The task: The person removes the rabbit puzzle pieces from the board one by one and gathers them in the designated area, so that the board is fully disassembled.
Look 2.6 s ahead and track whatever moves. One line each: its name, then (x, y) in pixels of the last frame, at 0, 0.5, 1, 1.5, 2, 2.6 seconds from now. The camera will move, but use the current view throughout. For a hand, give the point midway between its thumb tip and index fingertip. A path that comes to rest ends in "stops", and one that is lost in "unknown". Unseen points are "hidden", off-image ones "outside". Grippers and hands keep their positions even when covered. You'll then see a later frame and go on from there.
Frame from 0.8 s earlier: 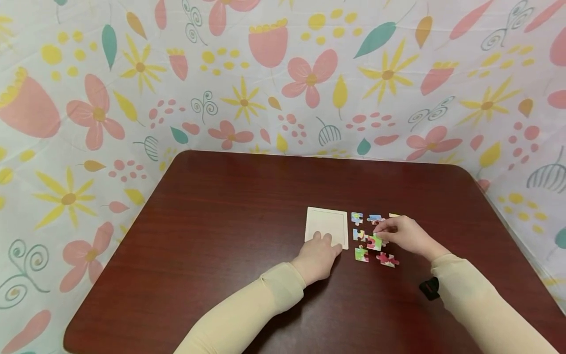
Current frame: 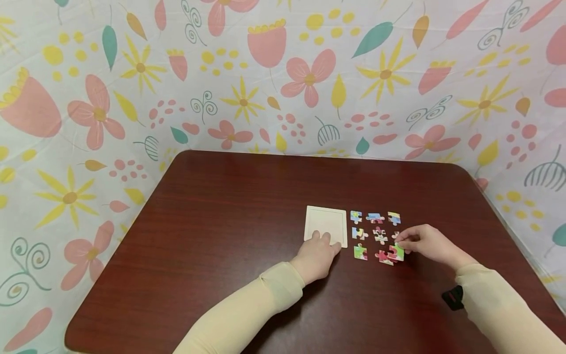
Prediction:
green and red puzzle piece: (396, 253) (411, 258) (409, 259) stops
right hand: (406, 245) (420, 250) (417, 251) stops

